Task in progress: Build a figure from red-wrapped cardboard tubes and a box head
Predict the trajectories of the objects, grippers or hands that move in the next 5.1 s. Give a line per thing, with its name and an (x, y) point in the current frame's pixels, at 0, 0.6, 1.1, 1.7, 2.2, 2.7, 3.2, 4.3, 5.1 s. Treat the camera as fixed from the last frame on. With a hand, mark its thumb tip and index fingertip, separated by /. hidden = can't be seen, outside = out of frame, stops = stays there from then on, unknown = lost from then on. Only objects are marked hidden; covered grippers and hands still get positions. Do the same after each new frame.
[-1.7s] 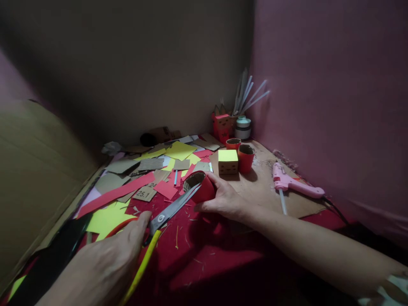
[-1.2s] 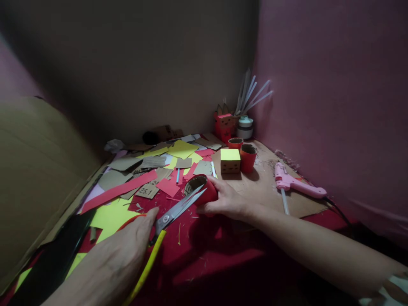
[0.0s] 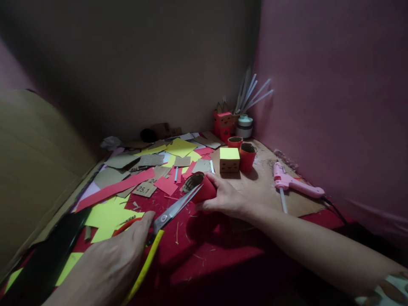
scissors with red and yellow handles: (162, 220) (164, 231) (164, 227) (165, 227) (160, 228) (165, 229) (163, 229) (160, 227) (160, 227)
red-wrapped cardboard tube: (201, 187) (201, 197) (201, 195) (200, 197) (203, 200) (201, 202) (202, 198) (200, 195) (202, 195)
left hand: (128, 246)/(152, 219) (132, 267)/(156, 220) (128, 254)/(154, 219) (133, 254)/(155, 218) (129, 256)/(149, 224) (138, 259)/(159, 220) (132, 263)/(152, 221) (134, 260)/(149, 223) (136, 255)/(150, 223)
right hand: (197, 211)/(193, 185) (197, 225)/(191, 196) (200, 221)/(192, 192) (198, 223)/(193, 197) (201, 219)/(191, 189) (200, 230)/(194, 202) (200, 223)/(193, 193) (198, 217)/(193, 191) (197, 217)/(193, 186)

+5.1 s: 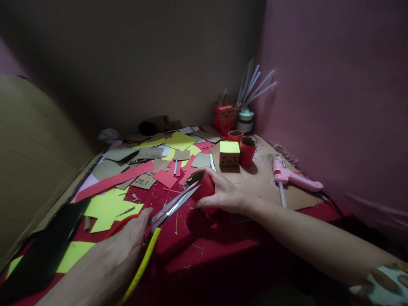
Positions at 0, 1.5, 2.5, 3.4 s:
left hand: (136, 244)/(149, 214) (141, 255)/(153, 212) (142, 253)/(155, 212) (139, 242)/(157, 207)
right hand: (196, 208)/(193, 179) (195, 214)/(192, 187) (197, 219)/(192, 194) (193, 216)/(192, 194)

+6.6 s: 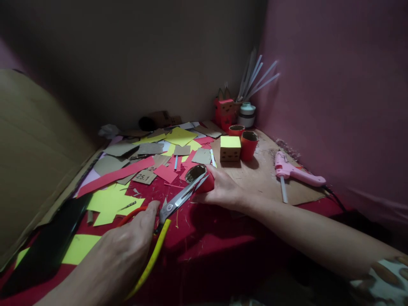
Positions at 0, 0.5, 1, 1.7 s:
right hand: (193, 200)/(193, 180) (193, 197)/(195, 178) (193, 197)/(196, 170) (192, 200)/(194, 178)

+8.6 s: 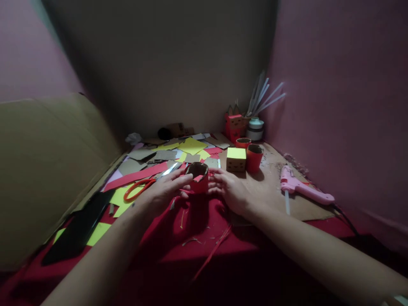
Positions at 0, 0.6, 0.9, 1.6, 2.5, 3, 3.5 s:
red-wrapped cardboard tube: (198, 178) (210, 181) (211, 181) (208, 182) (215, 176) (211, 179) (211, 178)
thin red paper trimming: (213, 252) (213, 252) (233, 247) hidden hidden hidden hidden
left hand: (194, 174)/(199, 172) (203, 205)/(195, 197) (219, 249)/(222, 260) (178, 231)/(188, 223) (213, 176)/(214, 175) (210, 181)/(210, 181) (210, 182)/(210, 183)
right hand: (211, 178)/(204, 169) (204, 190)/(204, 175) (206, 189)/(204, 174) (206, 195)/(200, 176) (202, 186)/(206, 167) (197, 191)/(201, 177) (199, 189)/(208, 178)

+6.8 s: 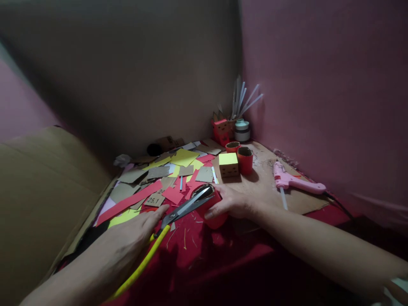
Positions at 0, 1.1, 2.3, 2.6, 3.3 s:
scissors with red and yellow handles: (171, 218) hidden hidden (176, 221) (179, 222)
red-wrapped cardboard tube: (210, 205) (210, 205) (205, 195) (206, 193) (208, 188)
right hand: (206, 223)/(200, 201) (203, 219)/(198, 198) (200, 217)/(198, 194) (201, 216)/(199, 190) (202, 205)/(203, 186)

